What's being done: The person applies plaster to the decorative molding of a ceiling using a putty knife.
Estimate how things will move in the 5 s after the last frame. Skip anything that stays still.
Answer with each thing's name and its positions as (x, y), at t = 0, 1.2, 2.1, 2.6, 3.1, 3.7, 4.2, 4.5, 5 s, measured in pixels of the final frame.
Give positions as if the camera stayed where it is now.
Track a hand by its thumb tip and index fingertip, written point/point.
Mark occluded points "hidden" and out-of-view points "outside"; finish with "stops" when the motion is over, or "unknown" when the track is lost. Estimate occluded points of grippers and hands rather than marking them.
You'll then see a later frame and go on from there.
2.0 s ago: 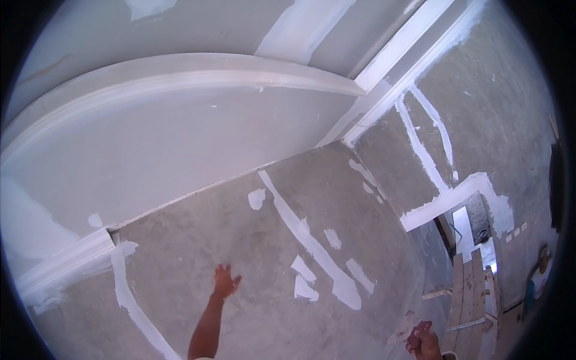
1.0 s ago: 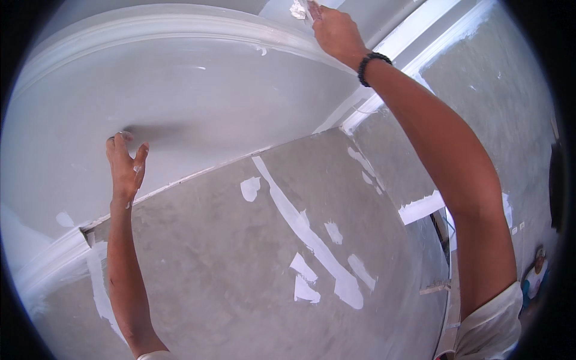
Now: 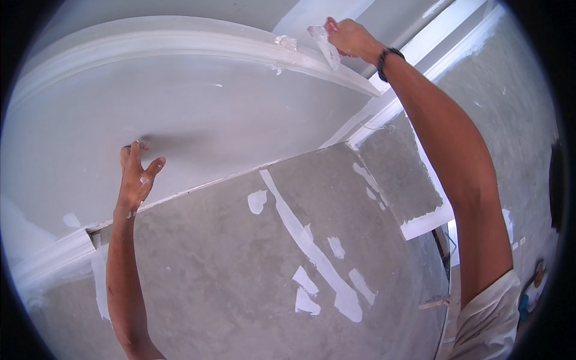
red-handled putty knife: (328, 40) (308, 16) (221, 10) outside (214, 44) (233, 11) outside (280, 11) (209, 6)
left hand: (158, 159)/(145, 145) (162, 160)/(148, 149) (166, 159)/(151, 146) (166, 159)/(152, 148) (166, 158)/(153, 148) (124, 136)/(112, 131) (120, 138)/(112, 133) (122, 140)/(114, 134) (134, 133)/(122, 125)
right hand: (330, 32)/(341, 43) (310, 8)/(313, 12) outside outside (234, 50)/(225, 45) outside outside outside/(291, 4) outside

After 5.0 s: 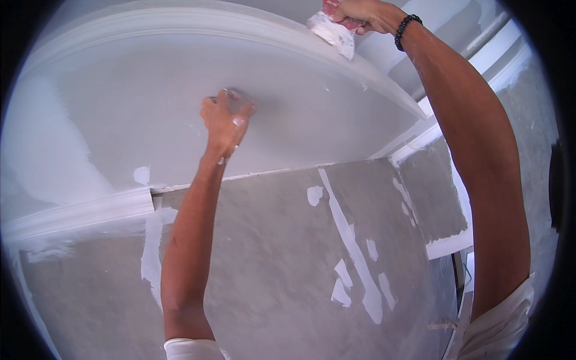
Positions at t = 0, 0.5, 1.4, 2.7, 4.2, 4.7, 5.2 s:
red-handled putty knife: (335, 30) outside (332, 14) (353, 43) (167, 14) outside outside
left hand: (252, 108)/(235, 98) (255, 109)/(239, 99) (207, 87)/(191, 77) (206, 93)/(192, 79) (144, 61)/(137, 49) (144, 60)/(133, 46) (149, 56)/(139, 41)
right hand: (330, 16)/(341, 17) outside (326, 1)/(334, 13) (344, 26)/(357, 36) (193, 11)/(186, 8) outside outside

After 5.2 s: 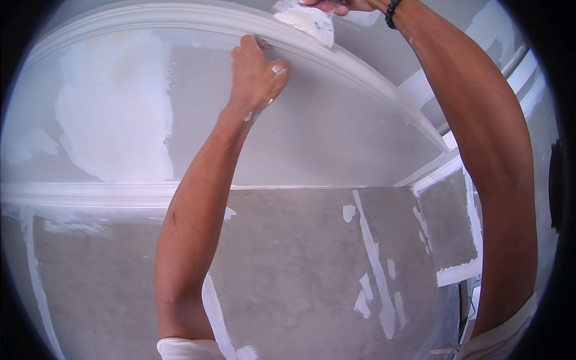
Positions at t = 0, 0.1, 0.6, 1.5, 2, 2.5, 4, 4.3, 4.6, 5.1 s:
red-handled putty knife: (309, 17) (304, 13) (370, 43) outside (328, 25) (363, 37) (377, 69) (300, 20) outside (380, 20)
left hand: (276, 68)/(259, 50) (275, 68)/(258, 51) (270, 72)/(252, 56) (273, 70)/(255, 53) (268, 71)/(249, 55) (264, 73)/(244, 56) (280, 73)/(259, 57) (278, 74)/(258, 56) (281, 76)/(262, 56) (271, 76)/(253, 57)
right hand: (304, 0)/outside outside (374, 34)/(379, 39) outside (336, 23)/(334, 26) (364, 33)/(361, 36) (364, 43)/(372, 57) (295, 6)/(301, 12) outside outside

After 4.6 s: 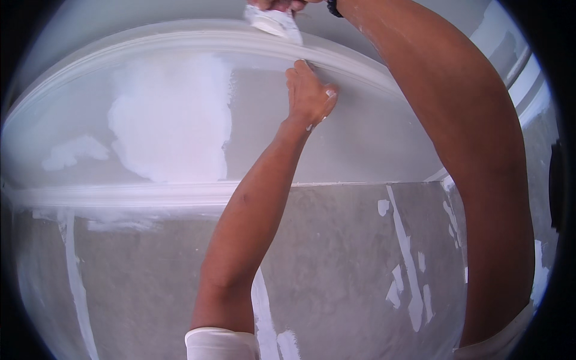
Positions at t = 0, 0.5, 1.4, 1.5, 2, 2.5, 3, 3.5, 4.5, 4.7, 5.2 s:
red-handled putty knife: (275, 18) (403, 38) (401, 78) (390, 70) (408, 66) (379, 77) (416, 81) (386, 60) (415, 84) (401, 72) (395, 42)
left hand: (324, 91)/(306, 73) (317, 91)/(299, 74) (312, 89)/(295, 73) (311, 89)/(295, 73) (320, 86)/(297, 70) (317, 80)/(294, 70) (316, 87)/(294, 70) (319, 83)/(296, 66) (318, 87)/(295, 71) (322, 87)/(298, 71) (333, 83)/(312, 67)
right hand: outside/(277, 6) (407, 12)/(409, 16) (407, 63)/(403, 69) (402, 52)/(397, 62) (408, 47)/(415, 63) (393, 82)/(386, 76) (415, 68)/(417, 71) (383, 51)/(389, 50) (418, 78)/(419, 79) (397, 58)/(403, 64) (401, 11)/(405, 28)

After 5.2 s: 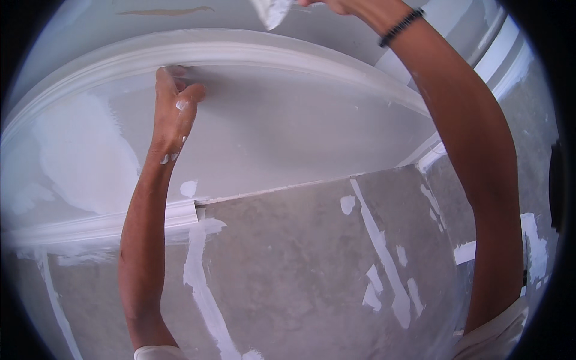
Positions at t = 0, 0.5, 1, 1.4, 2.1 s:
red-handled putty knife: (275, 9) (354, 56) (338, 50) (266, 31) hidden
left hand: (198, 89)/(182, 76) (178, 100)/(170, 94) (181, 99)/(165, 85) (186, 99)/(171, 84) (170, 154)/(160, 123)
right hand: outside (361, 55)/(357, 54) (341, 48)/(340, 49) (282, 13)/(281, 14) (206, 26)/(209, 24)

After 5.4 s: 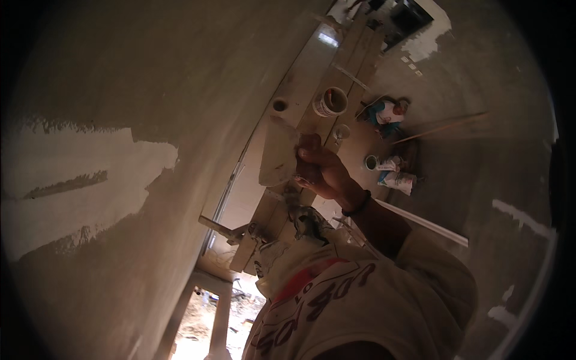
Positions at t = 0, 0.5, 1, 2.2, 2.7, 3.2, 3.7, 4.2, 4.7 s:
red-handled putty knife: (286, 155) (314, 197) (334, 220) hidden hidden hidden hidden hidden hidden
right hand: (304, 151)/(297, 147) (332, 200)/(334, 198) (347, 216)/(351, 208) unknown

